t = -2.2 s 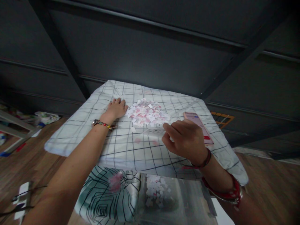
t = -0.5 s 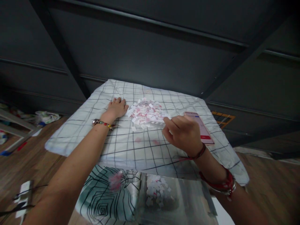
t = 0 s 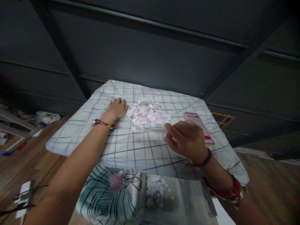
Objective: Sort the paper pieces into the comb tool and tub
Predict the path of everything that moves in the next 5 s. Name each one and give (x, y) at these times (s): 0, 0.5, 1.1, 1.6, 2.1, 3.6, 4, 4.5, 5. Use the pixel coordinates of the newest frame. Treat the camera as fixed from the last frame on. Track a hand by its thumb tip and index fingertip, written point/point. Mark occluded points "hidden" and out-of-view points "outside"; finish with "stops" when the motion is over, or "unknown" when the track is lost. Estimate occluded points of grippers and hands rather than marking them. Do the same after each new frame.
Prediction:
white slotted plastic comb tool: (157, 128) (160, 123) (160, 126) (157, 127) (155, 125) (154, 127) (159, 130) (161, 130) (159, 134)
right hand: (169, 131)/(163, 129) (171, 125)/(168, 124) (171, 127)/(168, 125) (168, 127)/(165, 126) (167, 124)/(164, 125) (166, 127)/(163, 128) (172, 133)/(165, 130) (174, 130)/(170, 129) (171, 134)/(167, 132)

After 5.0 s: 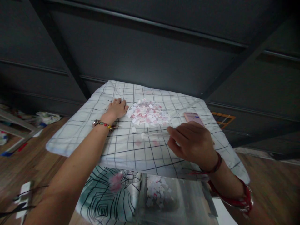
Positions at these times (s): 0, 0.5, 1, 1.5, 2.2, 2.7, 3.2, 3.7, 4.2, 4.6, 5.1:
white slotted plastic comb tool: (159, 134) (162, 132) (164, 129) (168, 134) (171, 128) (174, 133) (168, 138) (164, 134) (163, 130) (166, 128) (170, 125)
right hand: (171, 134)/(167, 132) (174, 132)/(170, 129) (175, 128)/(172, 126) (182, 133)/(177, 131) (176, 118)/(174, 121) (186, 132)/(183, 132) (181, 139)/(175, 137) (176, 132)/(171, 130) (177, 129)/(172, 128) (179, 128)/(175, 127) (183, 125)/(179, 126)

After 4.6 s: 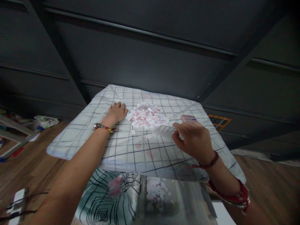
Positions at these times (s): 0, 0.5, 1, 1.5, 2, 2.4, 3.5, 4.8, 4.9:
white slotted plastic comb tool: (165, 131) (168, 128) (151, 136) (146, 130) (156, 130) (161, 143) (157, 150) (117, 173) (124, 170)
right hand: (177, 131)/(173, 130) (181, 128)/(177, 129) (159, 138)/(155, 136) (157, 128)/(155, 130) (167, 131)/(163, 131) (172, 144)/(166, 142) (169, 156)/(165, 142) (134, 180)/(127, 164) (142, 175)/(136, 159)

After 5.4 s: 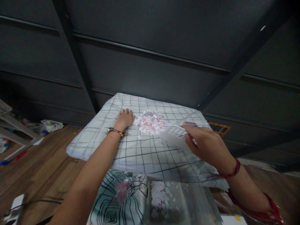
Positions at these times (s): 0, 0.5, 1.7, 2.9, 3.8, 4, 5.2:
white slotted plastic comb tool: (177, 136) (155, 132) (170, 130) (166, 133) (171, 136) (163, 136) (163, 138)
right hand: (187, 134)/(181, 129) (168, 130)/(159, 129) (187, 131)/(176, 130) (184, 133)/(173, 131) (186, 137)/(176, 135) (178, 136)/(169, 134) (180, 138)/(169, 137)

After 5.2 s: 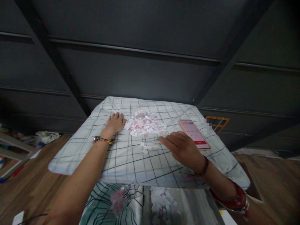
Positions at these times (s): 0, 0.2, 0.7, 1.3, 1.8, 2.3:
white slotted plastic comb tool: (153, 143) (160, 145) (163, 148) (170, 165) (184, 190) (186, 187)
small bunch of white paper scraps: (147, 148) (148, 149) (152, 156) hidden hidden hidden
right hand: (171, 141)/(159, 141) (176, 141)/(165, 143) (177, 141)/(168, 143) (185, 159)/(179, 162) (212, 187)/(197, 187) (216, 186)/(199, 185)

